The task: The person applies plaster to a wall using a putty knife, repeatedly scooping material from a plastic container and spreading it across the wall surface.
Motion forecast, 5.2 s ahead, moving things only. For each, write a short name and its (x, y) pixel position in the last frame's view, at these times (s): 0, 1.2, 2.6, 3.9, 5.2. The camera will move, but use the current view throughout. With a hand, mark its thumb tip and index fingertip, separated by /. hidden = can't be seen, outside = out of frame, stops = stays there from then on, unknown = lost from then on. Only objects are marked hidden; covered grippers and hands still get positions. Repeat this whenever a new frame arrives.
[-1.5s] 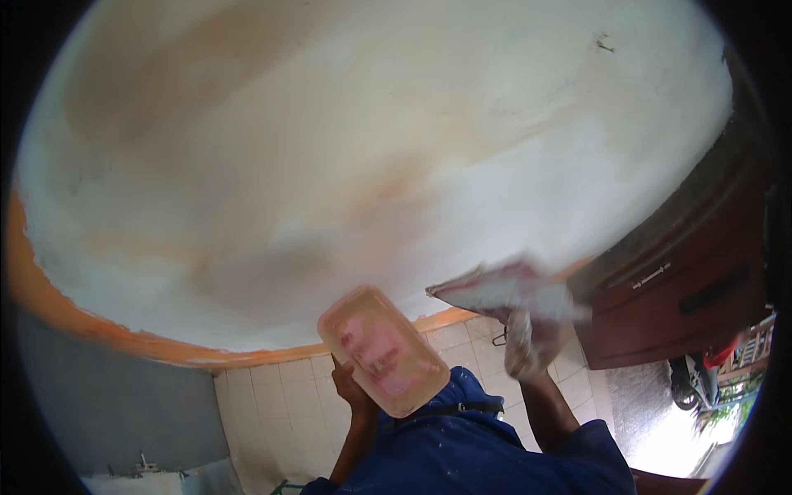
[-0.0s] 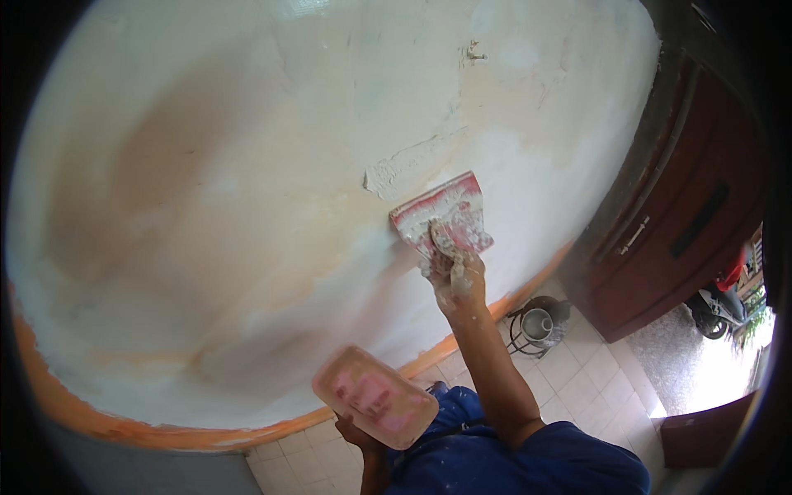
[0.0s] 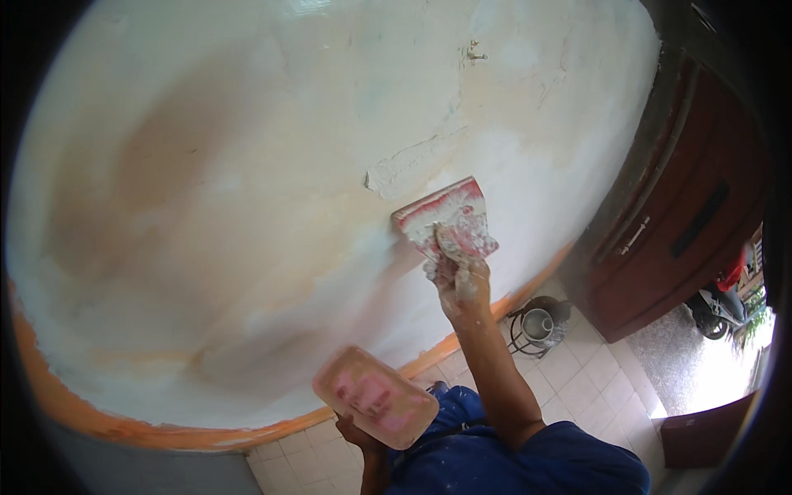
red putty knife: (445, 224) (436, 225) (462, 239) (451, 237) (407, 141)
right hand: (450, 240)/(440, 230) (430, 240)/(426, 234) (456, 255)/(453, 250) (463, 261)/(458, 252) (419, 190)/(413, 141)

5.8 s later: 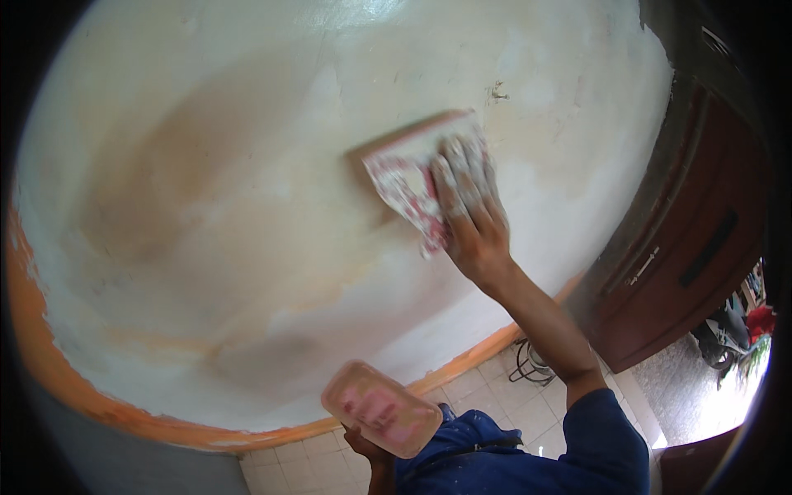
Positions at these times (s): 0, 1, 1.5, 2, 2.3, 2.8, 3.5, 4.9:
pink plastic container: (381, 410) (376, 407) (386, 411) (401, 401) (416, 409) (388, 406) (420, 414) (384, 411)
red putty knife: (427, 173) (473, 269) (485, 298) (432, 372) (450, 379) (502, 361) (437, 383) (463, 375)
left hand: (349, 420)/(353, 396) (345, 421)/(348, 395) (352, 423)/(360, 397) (374, 404)/(371, 379) (388, 415)/(380, 389) (359, 412)/(359, 387) (405, 412)/(407, 389) (360, 406)/(362, 392)
right hand: (441, 207)/(443, 166) (478, 288)/(479, 263) (485, 317)/(499, 293) (435, 364)/(442, 348) (447, 373)/(462, 350) (500, 353)/(509, 333) (439, 372)/(447, 362) (465, 376)/(471, 353)

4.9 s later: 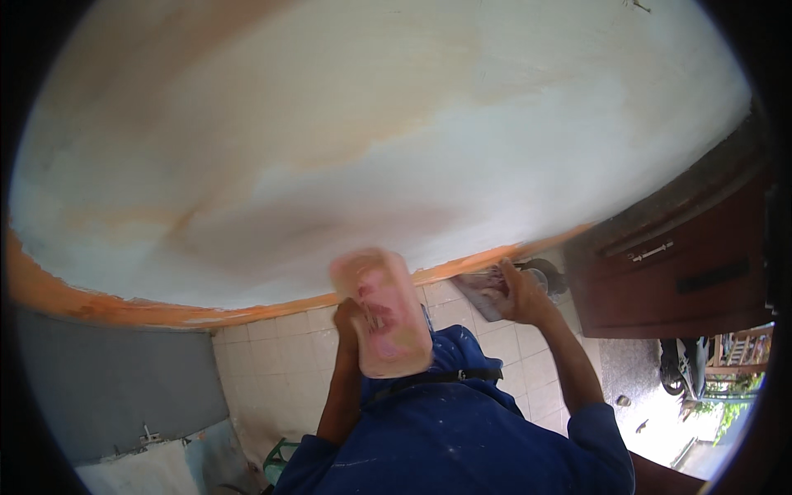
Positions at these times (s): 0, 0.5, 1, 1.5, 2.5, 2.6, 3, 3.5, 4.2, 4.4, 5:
pink plastic container: (385, 312) (378, 297) (363, 291) (366, 287) (390, 286) (390, 284) (374, 273) (372, 270) (427, 284) (432, 285) (427, 290)
red putty knife: (485, 291) (513, 268) (489, 300) (451, 345) (448, 283) (450, 293) (455, 299) (464, 292) (553, 196) (602, 137) (599, 74)
left hand: (360, 302)/(363, 284) (331, 294)/(346, 269) (318, 338)/(315, 308) (340, 323)/(315, 289) (387, 299)/(346, 264) (384, 298)/(344, 261) (366, 274)/(331, 250) (349, 257)/(337, 249) (388, 267)/(405, 257) (395, 269)/(416, 259) (392, 276)/(407, 262)
right hand: (487, 292)/(499, 267) (533, 265)/(544, 250) (502, 325)/(518, 290) (475, 369)/(458, 350) (491, 301)/(459, 257) (489, 312)/(459, 269) (482, 306)/(466, 279) (491, 281)/(456, 269) (578, 208)/(561, 182) (626, 174)/(617, 149) (605, 107)/(607, 77)

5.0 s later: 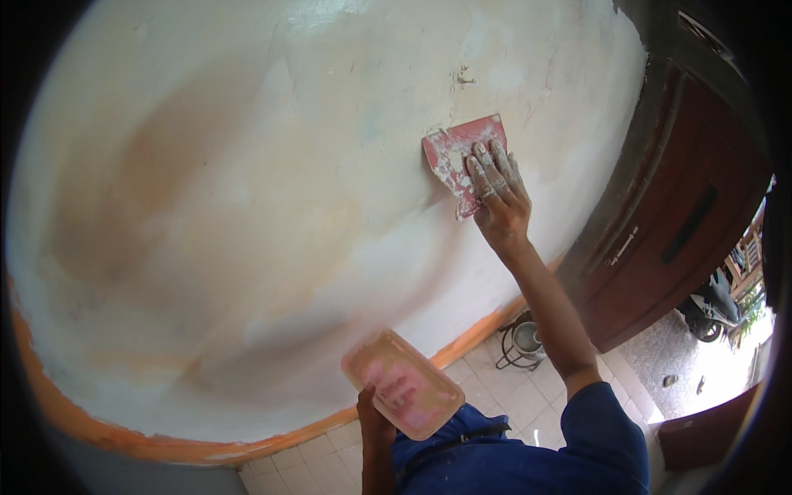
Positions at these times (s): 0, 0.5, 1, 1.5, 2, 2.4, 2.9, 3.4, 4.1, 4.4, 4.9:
pink plastic container: (402, 384) (404, 385) (399, 389) (397, 391) (396, 387) (395, 387) (390, 389) stops
red putty knife: (465, 158) (470, 145) (482, 140) (474, 221) (449, 197) (432, 135) (423, 237) (395, 152) (466, 203) (434, 174) (466, 222)
left hand: (368, 381)/(381, 367) (371, 383)/(383, 372) (365, 389)/(378, 377) (363, 390)/(375, 378) (364, 387)/(375, 376) (365, 388)/(375, 377) (361, 390)/(369, 380) stops
right hand: (484, 181)/(469, 160) (485, 176)/(486, 152) (504, 175)/(493, 136) (487, 240)/(484, 213) (463, 227)/(456, 199) (462, 176)/(448, 134) (450, 272)/(429, 241) (430, 193)/(412, 147) (470, 229)/(478, 199) (451, 208)/(443, 178) (470, 240)/(476, 217)

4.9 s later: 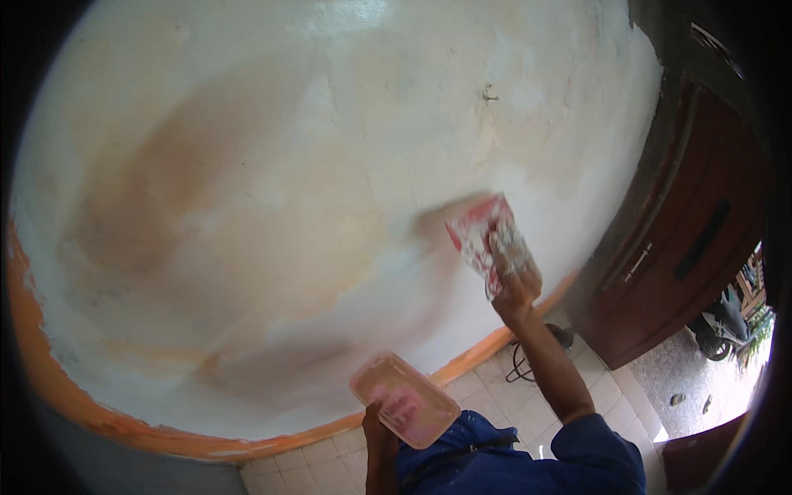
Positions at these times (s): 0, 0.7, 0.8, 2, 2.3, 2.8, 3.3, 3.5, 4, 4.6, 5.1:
red putty knife: (483, 238) (452, 287) (457, 284) (476, 165) (445, 152) (457, 231) (428, 153) (426, 177) (459, 293) (437, 301) (382, 130)
right hand: (486, 254)/(492, 233) (463, 296)/(459, 278) (465, 298)/(462, 281) (482, 197)/(485, 159) (455, 192)/(453, 149) (468, 270)/(461, 238) (446, 188)/(448, 148) (438, 218)/(429, 179) (478, 314)/(471, 293) (448, 314)/(445, 292) (418, 180)/(398, 139)

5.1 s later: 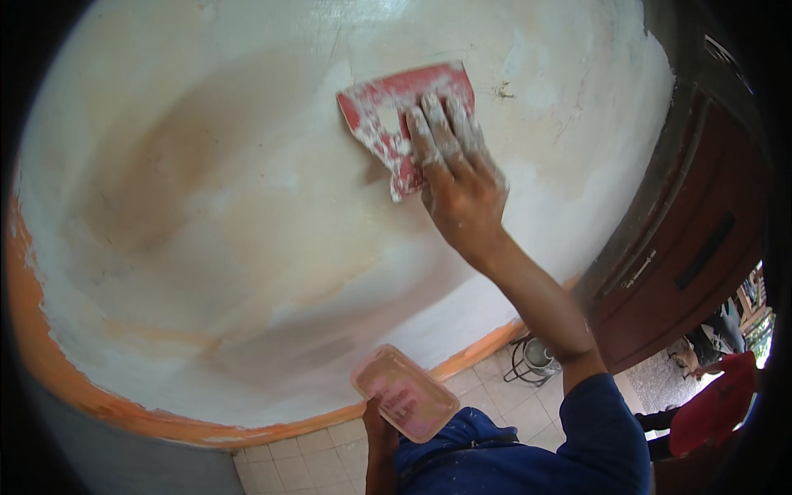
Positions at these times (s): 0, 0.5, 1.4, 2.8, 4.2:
red putty knife: (406, 120) (445, 284) (393, 182) (452, 116) (472, 221)
right hand: (438, 171)/(422, 129) (459, 307)/(451, 287) (423, 229)/(401, 195) (477, 154)/(472, 106) (479, 238)/(482, 210)

